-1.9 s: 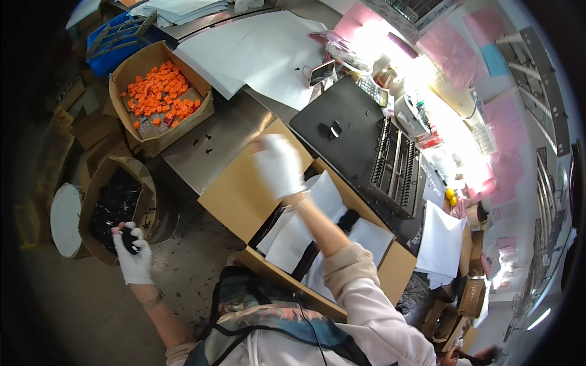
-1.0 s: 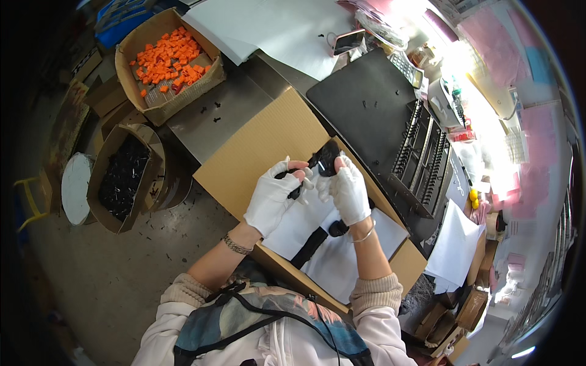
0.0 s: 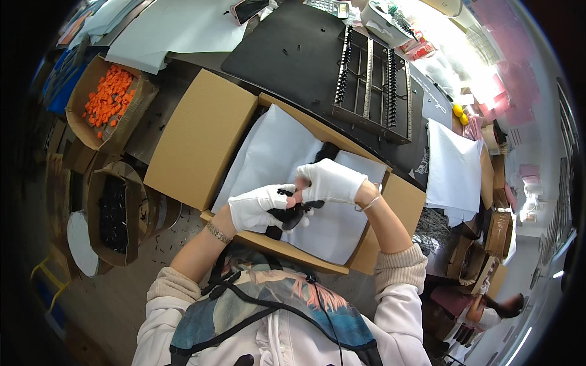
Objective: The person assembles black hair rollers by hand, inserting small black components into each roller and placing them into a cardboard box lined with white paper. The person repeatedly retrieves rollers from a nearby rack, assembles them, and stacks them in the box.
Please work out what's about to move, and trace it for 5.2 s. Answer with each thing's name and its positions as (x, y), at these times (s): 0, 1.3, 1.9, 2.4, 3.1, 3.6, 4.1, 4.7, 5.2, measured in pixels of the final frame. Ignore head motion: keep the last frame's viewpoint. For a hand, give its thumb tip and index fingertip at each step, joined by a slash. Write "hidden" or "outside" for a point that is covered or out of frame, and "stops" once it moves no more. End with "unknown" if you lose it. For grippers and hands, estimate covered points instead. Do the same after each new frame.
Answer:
handful of glossy black pieces: (289, 212) (240, 201) (203, 224) (267, 204) (338, 207) (318, 213) (321, 199) (313, 176) (311, 178)
left hand: (293, 199)/(308, 198) (252, 199)/(250, 167) (188, 218)/(199, 205) (277, 214)/(278, 192) (296, 182)/(310, 175) (309, 182)/(319, 176) (307, 177)/(322, 164) (299, 168)/(292, 159) (304, 164)/(293, 173)
right hand: (297, 195)/(305, 189) (251, 198)/(252, 189) (167, 168)/(153, 155) (295, 200)/(295, 188) (337, 209)/(333, 205) (314, 223)/(325, 211) (318, 208)/(329, 197) (313, 190)/(328, 167) (308, 194)/(325, 168)

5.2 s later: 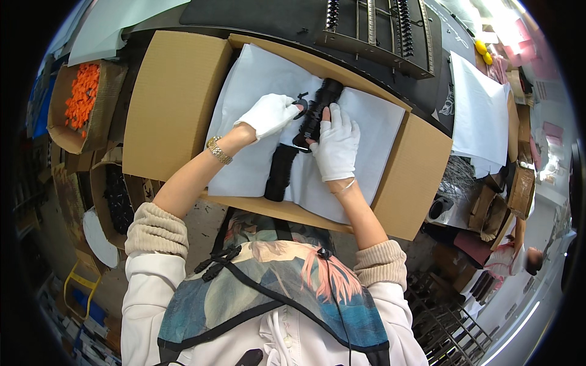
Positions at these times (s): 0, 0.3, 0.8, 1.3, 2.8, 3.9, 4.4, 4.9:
single black oval piece: (300, 107) (298, 119) (307, 120) (308, 120) (300, 109) (105, 181) hidden hidden
left hand: (301, 108)/(289, 121) (298, 114)/(292, 128) (312, 112)/(310, 124) (312, 110)/(311, 118) (297, 104)/(295, 116) (121, 186)/(105, 181) (286, 132)/(290, 127) (285, 133)/(285, 130)
right hand: (311, 142)/(328, 110) (314, 137)/(325, 115) (317, 139)/(325, 140) (306, 145)/(313, 143) (315, 136)/(323, 121) (304, 158)/(307, 154) (313, 136)/(319, 137) (311, 133)/(315, 123)

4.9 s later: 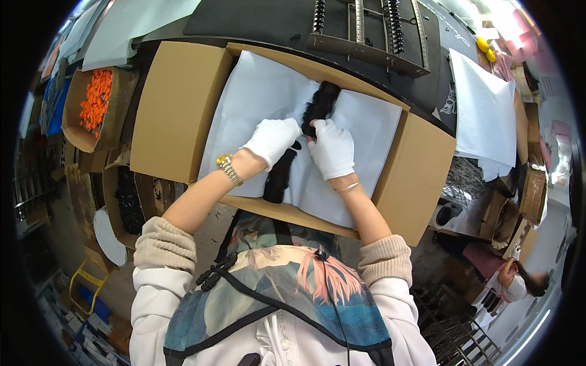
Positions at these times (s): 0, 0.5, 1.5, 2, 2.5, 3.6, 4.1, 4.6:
empty metal rack: (368, 29) (368, 29) (368, 29) (368, 29) (369, 3) outside outside (75, 188)
left hand: (286, 137)/(286, 134) (284, 136)/(290, 133) (312, 96)/(316, 97) (293, 104)/(299, 99) (292, 91)/(300, 79) outside outside (85, 214)/(83, 223)
right hand: (311, 137)/(314, 126) (312, 138)/(316, 127) (312, 142)/(321, 131) (314, 144)/(323, 139) (374, 19)/(385, 17) unknown

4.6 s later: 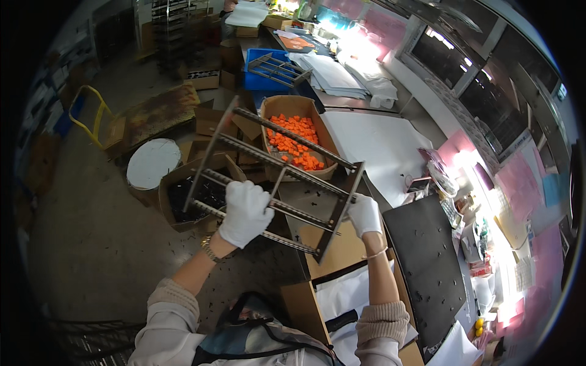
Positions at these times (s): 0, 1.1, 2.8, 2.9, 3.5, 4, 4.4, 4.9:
empty metal rack: (275, 178) (197, 147) outside outside (167, 352) hidden hidden hidden
left hand: (267, 204)/(263, 205) (194, 146)/(189, 147) outside outside (220, 362)/(223, 364) (221, 356)/(224, 356) outside outside
right hand: (348, 201)/(344, 199) (415, 229)/(412, 228) outside outside (162, 353)/(157, 345) (175, 357)/(171, 356) (198, 363)/(194, 356) outside

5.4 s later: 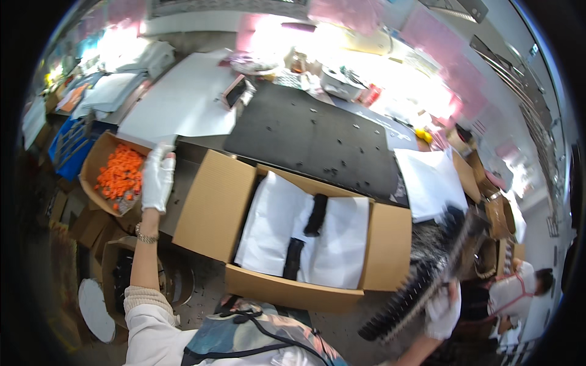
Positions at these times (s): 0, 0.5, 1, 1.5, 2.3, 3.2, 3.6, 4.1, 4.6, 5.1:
metal rack loaded with black pieces: (426, 274) (341, 130) (320, 127) stops
stack of black oval pieces: hidden (386, 125) (360, 142) (360, 142) (353, 142) (343, 159) (355, 173) (313, 231) (311, 226) (312, 226)
left hand: (176, 156)/(175, 150) (286, 132)/(307, 135) (301, 203)/(301, 200) (335, 188)/(331, 175) (345, 170)/(337, 165) (353, 168)/(333, 168) (351, 169)/(331, 167) (313, 221)/(315, 212) (301, 226)/(301, 227) (304, 237)/(301, 232)
right hand: (457, 288)/(452, 281) (374, 131)/(366, 130) (394, 160)/(385, 156) (367, 158)/(373, 150) (360, 102)/(358, 107) (347, 140)/(346, 150) (349, 160)/(349, 163) (318, 218)/(311, 212) (319, 228)/(315, 220) (310, 231)/(305, 220)

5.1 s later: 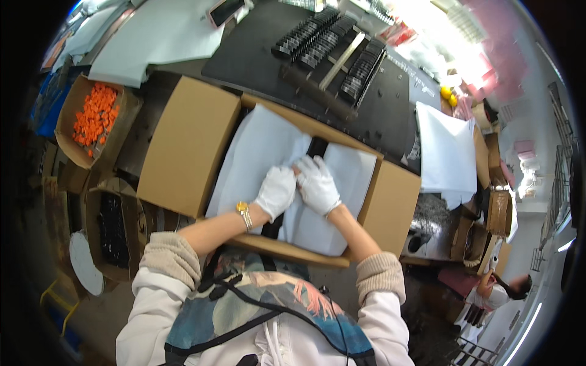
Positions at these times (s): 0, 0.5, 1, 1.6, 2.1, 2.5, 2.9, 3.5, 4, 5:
stack of black oval pieces: (326, 42) (326, 42) (322, 52) (321, 56) (314, 66) (304, 69) (303, 64) (307, 57) (305, 187) (302, 185)
left hand: (293, 188)/(291, 181) (300, 70)/(295, 72) (304, 81)/(296, 84) (306, 75)/(298, 78) (310, 75)/(302, 77) (308, 75)/(302, 82) (307, 77)/(303, 81) (288, 68)/(304, 51) (308, 195)/(312, 174) (298, 163)/(297, 158)
right hand: (301, 183)/(296, 169) (329, 43)/(340, 45) (351, 10)/(350, 14) (336, 20)/(338, 30) (313, 52)/(313, 57) (307, 51)/(311, 61) (296, 69)/(302, 63) (294, 63)/(305, 52) (298, 179)/(292, 173) (323, 154)/(319, 147)

